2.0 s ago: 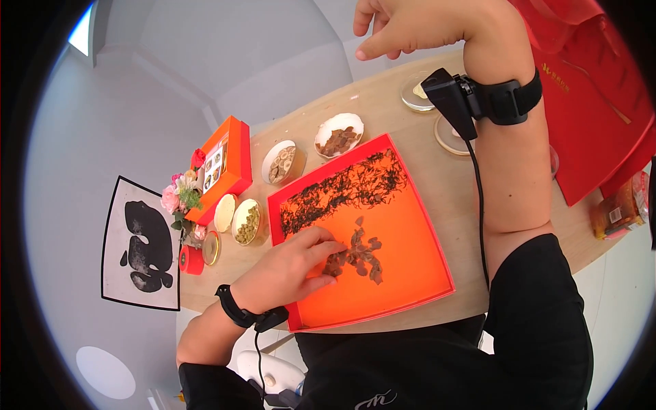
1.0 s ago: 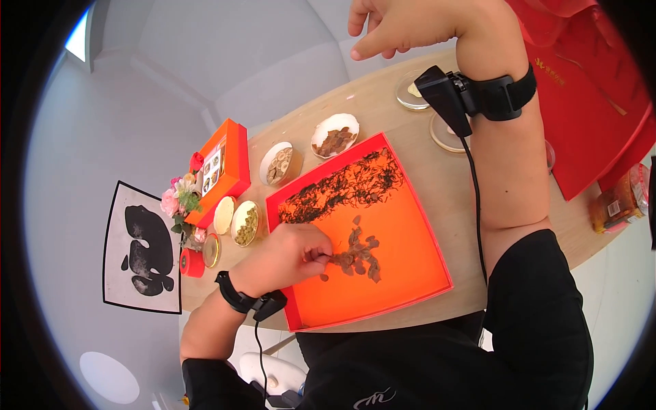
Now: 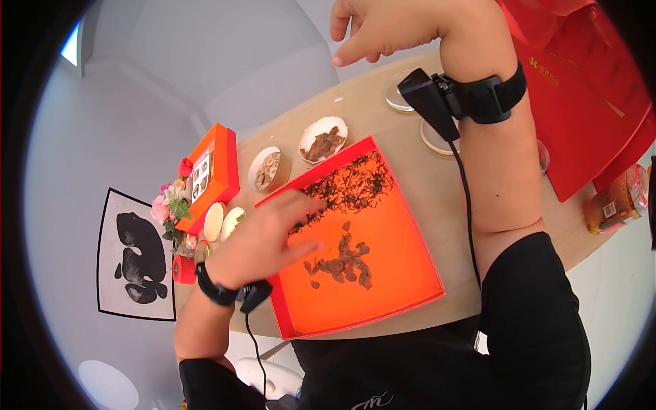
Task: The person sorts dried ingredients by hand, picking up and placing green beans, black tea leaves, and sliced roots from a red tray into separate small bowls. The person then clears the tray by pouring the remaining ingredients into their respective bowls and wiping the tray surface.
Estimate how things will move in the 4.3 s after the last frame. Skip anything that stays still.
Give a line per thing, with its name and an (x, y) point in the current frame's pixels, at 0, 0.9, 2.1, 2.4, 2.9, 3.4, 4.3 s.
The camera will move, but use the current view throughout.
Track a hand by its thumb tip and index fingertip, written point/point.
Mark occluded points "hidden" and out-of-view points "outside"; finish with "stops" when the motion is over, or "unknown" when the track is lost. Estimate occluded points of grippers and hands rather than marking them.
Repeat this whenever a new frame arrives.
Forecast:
pinch of brown dried root slices: (330, 266) (332, 262) (333, 262) (316, 198) (314, 130) (311, 127) hidden
left hand: (315, 242)/(320, 206) (331, 282)/(339, 250) (333, 267)/(340, 258) (314, 202)/(316, 195) (313, 130)/(312, 129) (309, 126)/(313, 123) (327, 127)/(333, 120)
right hand: (350, 60)/(364, 42) (354, 69)/(377, 67) (363, 76)/(367, 59) (360, 76)/(368, 54) (360, 72)/(383, 63) (359, 73)/(377, 65) (363, 77)/(378, 65)

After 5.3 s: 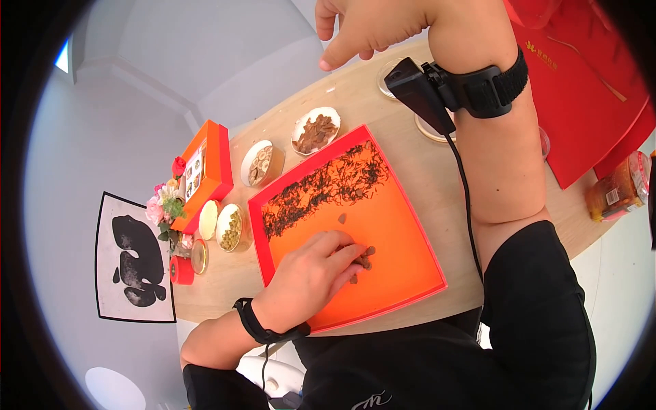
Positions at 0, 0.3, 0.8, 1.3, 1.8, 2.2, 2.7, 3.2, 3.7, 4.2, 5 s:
pinch of brown dried root slices: (360, 260) (357, 259) (339, 241) (300, 140) (309, 120) hidden hidden hidden hidden hidden hidden
left hand: (356, 271)/(360, 249) (355, 264)/(358, 254) (340, 245)/(340, 236) (309, 142)/(305, 141) (310, 121)/(308, 120) (321, 119)/(325, 119) (302, 130)/(305, 122) (335, 272)/(329, 234) (310, 265)/(314, 236) (306, 265)/(318, 255) (308, 260)/(311, 254)
right hand: (352, 66)/(366, 48) (350, 62)/(373, 49) (352, 59)/(375, 47) (352, 53)/(376, 42) (364, 60)/(367, 46) (355, 61)/(376, 52) (357, 62)/(371, 53) (348, 58)/(377, 46) (344, 69)/(367, 53) stops

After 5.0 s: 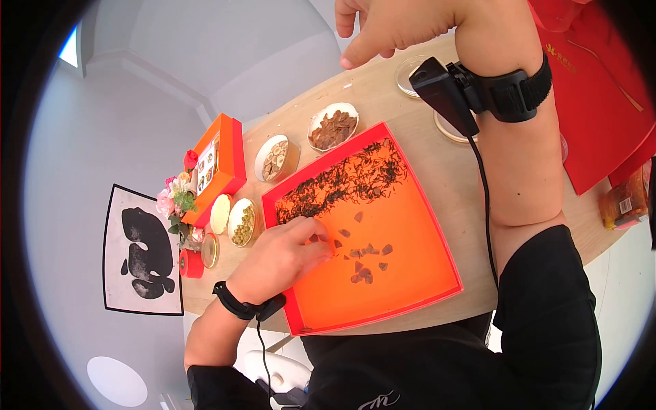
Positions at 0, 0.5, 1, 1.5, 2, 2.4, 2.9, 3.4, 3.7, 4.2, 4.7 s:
left hand: (322, 259)/(326, 252) (323, 257)/(324, 250) (296, 219)/(296, 212) (352, 261)/(357, 250) (344, 250)/(345, 242) (329, 262)/(331, 249) (327, 256)/(332, 240) (286, 204)/(289, 188) (290, 216)/(288, 198) (278, 215)/(280, 218) (278, 216)/(279, 222)
right hand: (373, 66)/(395, 54) (368, 60)/(386, 44) (368, 57)/(385, 39) (377, 62)/(401, 52) (379, 59)/(402, 52) (366, 60)/(389, 48) (374, 61)/(401, 52) (356, 60)/(376, 43) (355, 69)/(357, 41) (356, 252)/(342, 226) (370, 211)/(363, 193)

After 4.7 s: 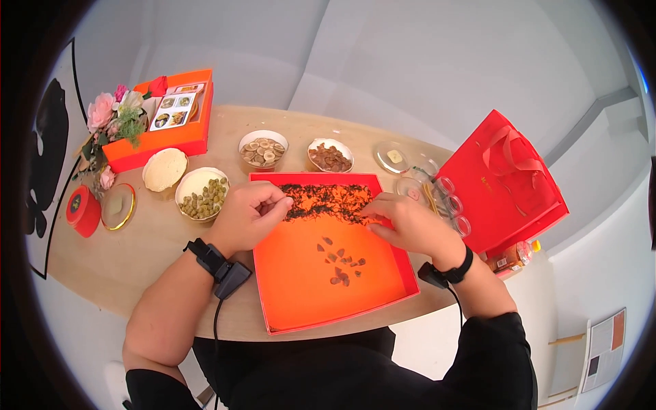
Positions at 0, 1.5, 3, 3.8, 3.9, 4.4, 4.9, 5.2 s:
pinch of brown dried root slices: (334, 254) (334, 254) (338, 259) (326, 152) (322, 152) hidden hidden hidden
right hand: (372, 228)/(366, 215) (363, 281)/(361, 263) (344, 268)/(342, 264) (330, 154)/(329, 149) (328, 152)/(325, 146) (355, 180)/(344, 166) (349, 283)/(338, 268) (353, 275)/(348, 272)

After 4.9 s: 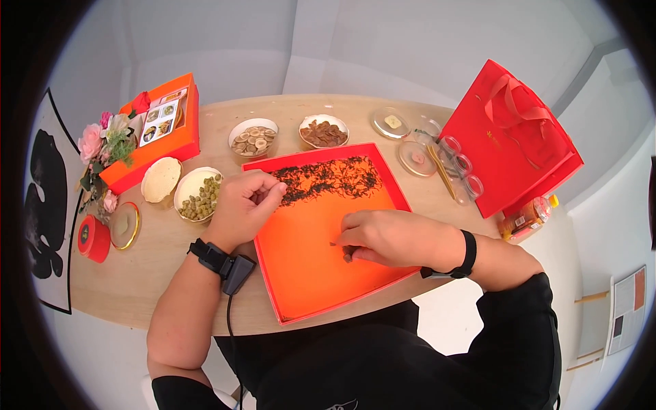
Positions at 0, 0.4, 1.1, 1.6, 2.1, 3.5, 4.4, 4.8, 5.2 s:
pinch of brown dried root slices: (348, 249) (356, 245) (321, 126) hidden hidden hidden hidden hidden hidden
pinch of brown dried root slices: hidden hidden (361, 252) (361, 252) (362, 252) (316, 121) hidden hidden hidden
pinch of brown dried root slices: hidden hidden hidden hidden hidden (359, 250) (363, 251) (357, 244) (324, 124)
right hand: (358, 261)/(344, 247) (361, 252)/(355, 250) (330, 125)/(325, 119) (347, 158)/(342, 148) (372, 260)/(361, 250) (323, 119)/(317, 116) (370, 253)/(365, 250) (364, 243)/(366, 239) (329, 123)/(326, 121)

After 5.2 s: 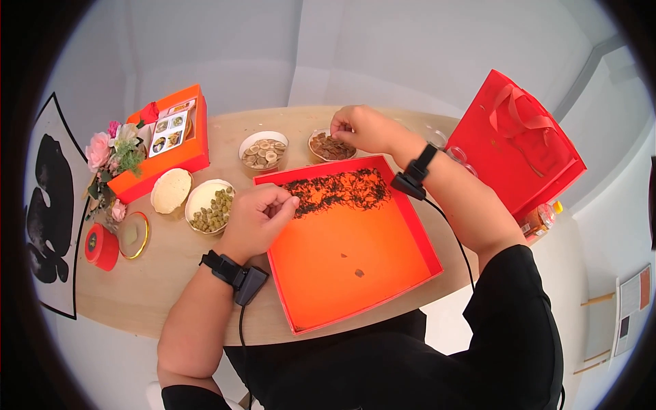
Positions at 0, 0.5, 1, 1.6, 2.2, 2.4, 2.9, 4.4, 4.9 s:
pinch of brown dried root slices: (359, 273) (359, 273) (356, 263) (359, 258) (354, 252) (356, 252) (354, 248) hidden hidden
right hand: (338, 137)/(335, 134) (348, 176)/(342, 169) (363, 269)/(356, 258) (365, 265)/(363, 259) (367, 251)/(362, 245) (363, 256)/(361, 250) (362, 254)/(360, 249) (382, 174)/(378, 169) (376, 172)/(376, 168)

